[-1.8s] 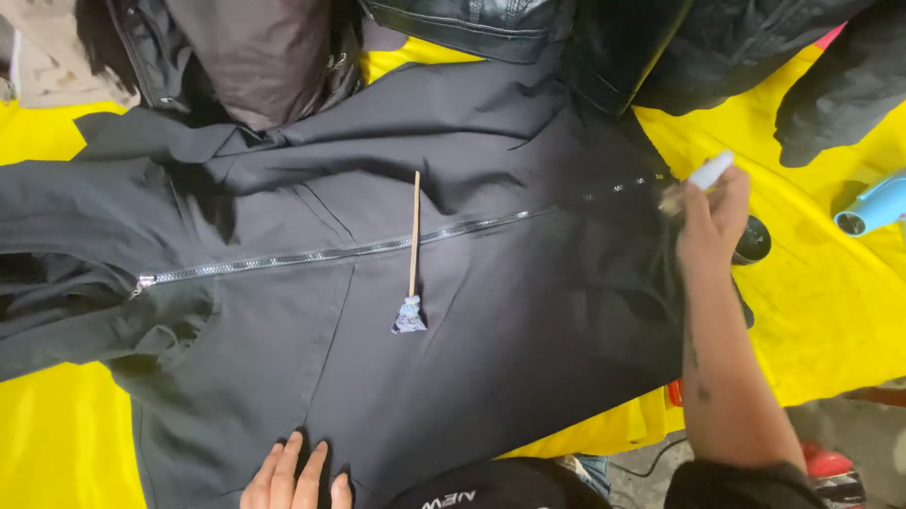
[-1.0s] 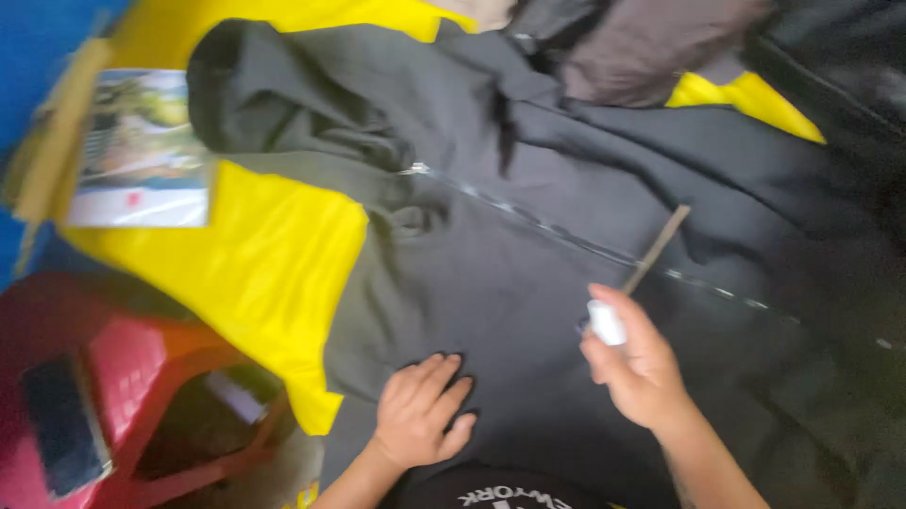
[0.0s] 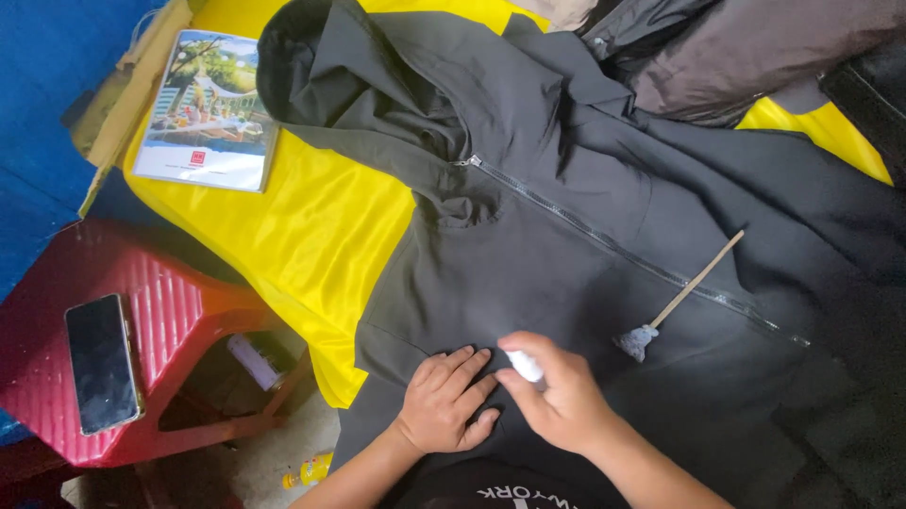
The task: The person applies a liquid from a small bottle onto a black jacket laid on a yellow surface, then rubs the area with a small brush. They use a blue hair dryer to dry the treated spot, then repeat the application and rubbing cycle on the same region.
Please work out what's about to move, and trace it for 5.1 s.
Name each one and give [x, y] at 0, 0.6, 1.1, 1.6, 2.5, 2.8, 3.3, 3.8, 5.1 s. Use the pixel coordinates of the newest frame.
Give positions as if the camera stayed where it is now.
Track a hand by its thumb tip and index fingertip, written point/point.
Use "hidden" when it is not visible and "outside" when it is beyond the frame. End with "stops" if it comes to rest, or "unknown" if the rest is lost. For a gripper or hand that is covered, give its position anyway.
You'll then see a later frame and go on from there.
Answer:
small white spray bottle: [527, 368] outside outside outside stops
wooden stick brush with blue cloth tip: [682, 294] [682, 294] [682, 294] [682, 294] [520, 290] [720, 282] [698, 322] [683, 348] [582, 264]
left hand: [495, 411]/[496, 375] [514, 380]/[514, 306] [530, 377]/[527, 309] [547, 375]/[544, 318] [446, 332]/[433, 297] [446, 336]/[434, 298] [441, 340]/[431, 305] [443, 341]/[431, 314] [489, 310]/[479, 271]
right hand: [505, 373]/[504, 344] outside outside [706, 374]/[707, 364] [477, 345]/[518, 291] [615, 305]/[707, 276] [632, 320]/[650, 338] [633, 328]/[649, 320] [537, 285]/[549, 276]

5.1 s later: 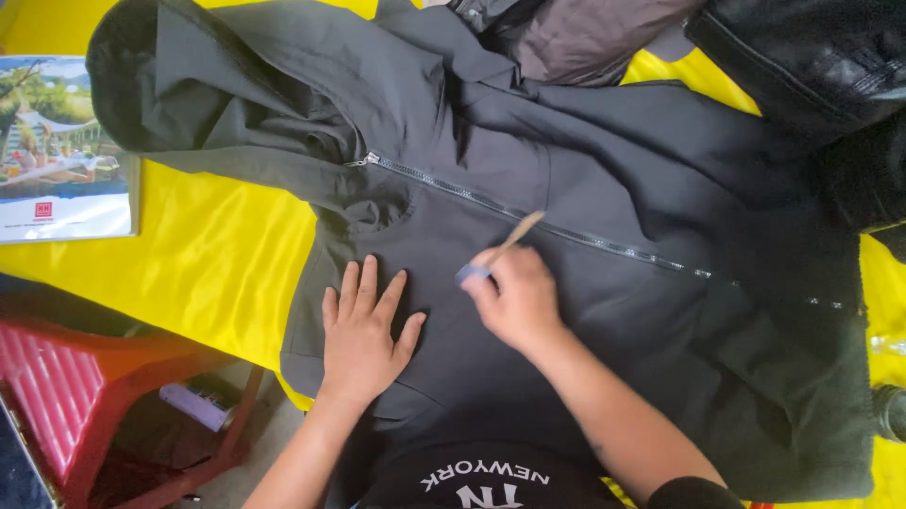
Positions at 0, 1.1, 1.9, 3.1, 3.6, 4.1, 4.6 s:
wooden stick brush with blue cloth tip: [503, 247] [538, 190] [564, 221] [472, 227] [482, 231] [492, 238] [499, 246]
left hand: [420, 313]/[403, 274] [419, 319]/[399, 277] [451, 276]/[437, 237] [449, 284]/[436, 236] stops
right hand: [465, 276]/[475, 264] [475, 238]/[505, 246] [489, 244]/[489, 239] [433, 264]/[445, 254] [433, 264]/[449, 257] [444, 263]/[456, 256] [448, 266]/[460, 260]

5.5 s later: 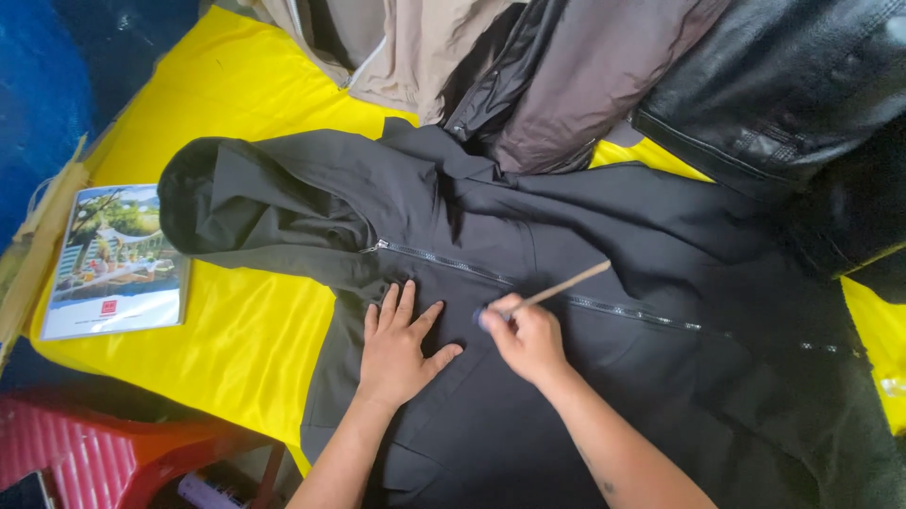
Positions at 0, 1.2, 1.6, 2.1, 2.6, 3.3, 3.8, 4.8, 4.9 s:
wooden stick brush with blue cloth tip: [544, 294] [518, 317] [518, 324] [516, 323] [513, 348] [518, 351] [530, 343] [501, 305] [490, 308]
right hand: [479, 314]/[488, 313] [471, 339]/[478, 333] [464, 341]/[471, 335] [463, 338]/[468, 328] [474, 346]/[472, 334] [469, 344]/[471, 332] [479, 330]/[478, 316] [443, 327]/[452, 321] [440, 336]/[448, 329]

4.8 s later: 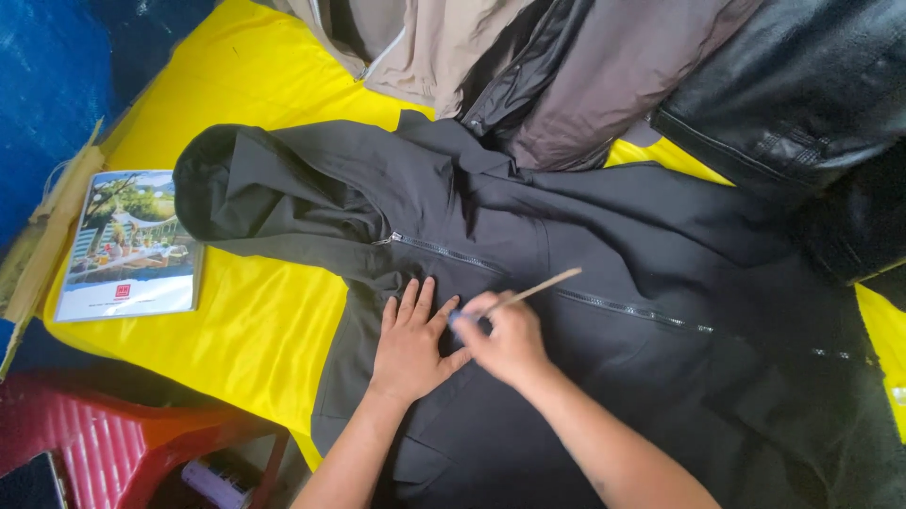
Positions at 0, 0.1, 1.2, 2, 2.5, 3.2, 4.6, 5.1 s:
wooden stick brush with blue cloth tip: [514, 298] [502, 300] [505, 285] [537, 277] [565, 270] [569, 307] [569, 305] [507, 319]
left hand: [479, 351]/[457, 300] [476, 351]/[455, 300] [481, 350]/[448, 292] [483, 350]/[447, 294] [484, 349]/[448, 293] [487, 349]/[456, 299] [427, 279]/[411, 250] [435, 285]/[411, 252]
right hand: [455, 318]/[464, 312] [452, 327]/[461, 320] [459, 320]/[466, 308] [484, 301]/[495, 292] [507, 291]/[518, 285] [506, 322]/[515, 313] [504, 321]/[513, 311] [461, 345]/[464, 334]

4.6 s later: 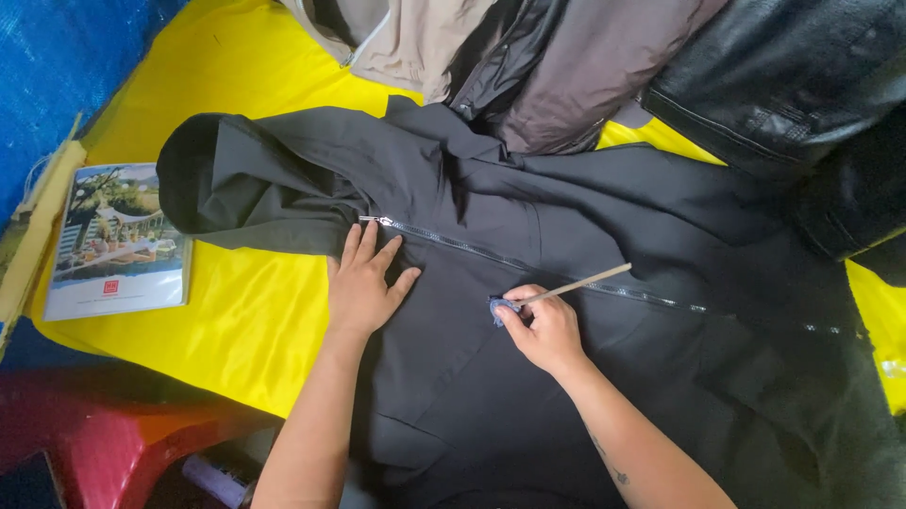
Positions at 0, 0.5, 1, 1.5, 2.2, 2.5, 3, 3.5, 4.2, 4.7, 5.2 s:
wooden stick brush with blue cloth tip: [561, 290] [498, 305] [518, 286] [504, 284] [525, 248] [517, 273] [509, 278] [490, 258] [479, 253] [460, 264] [485, 270]
left hand: [418, 268]/[401, 240] [426, 274]/[401, 242] [451, 323]/[436, 290] [457, 329]/[435, 289] [456, 329]/[433, 287] [457, 328]/[434, 287] [457, 329]/[434, 286] [455, 333]/[434, 287] [456, 331]/[432, 289] [438, 324]/[412, 285] [445, 325]/[417, 286]
right hand: [496, 308]/[505, 297] [454, 333]/[456, 322] [468, 307]/[480, 301] [461, 312]/[470, 302] [480, 272]/[486, 270] [470, 298]/[478, 293] [453, 306]/[458, 303] [444, 295]/[450, 292] [435, 288]/[444, 281] [422, 302]/[431, 296] [443, 297]/[450, 290]

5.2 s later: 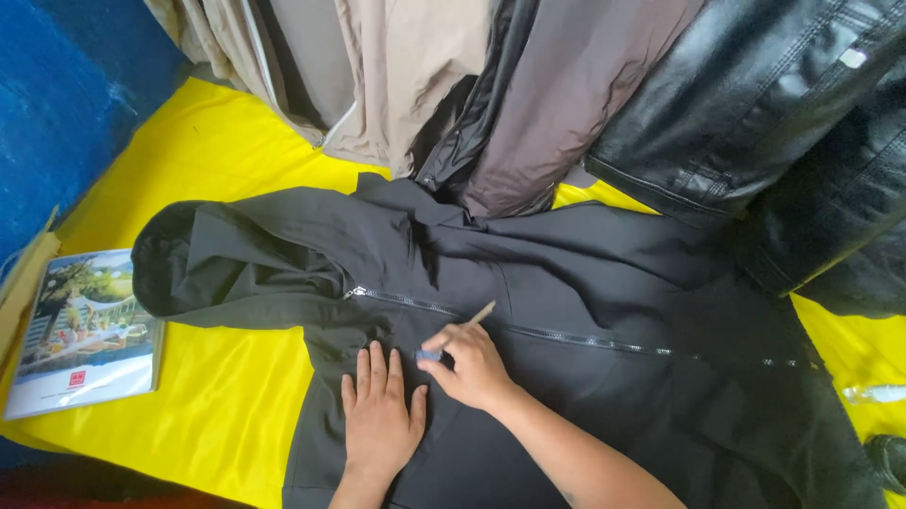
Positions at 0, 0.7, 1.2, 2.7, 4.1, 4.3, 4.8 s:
wooden stick brush with blue cloth tip: [459, 331] [480, 335] [471, 297] [415, 277] [496, 313] [493, 323] [448, 443]
left hand: [423, 389]/[394, 351] [430, 394]/[405, 356] [431, 395]/[405, 357] [428, 395]/[401, 368] stops
right hand: [419, 361]/[426, 353] [444, 353]/[449, 350] [434, 324]/[443, 319] [396, 309]/[406, 301] [456, 349]/[466, 342] [454, 359]/[465, 353] [418, 475]/[427, 461]

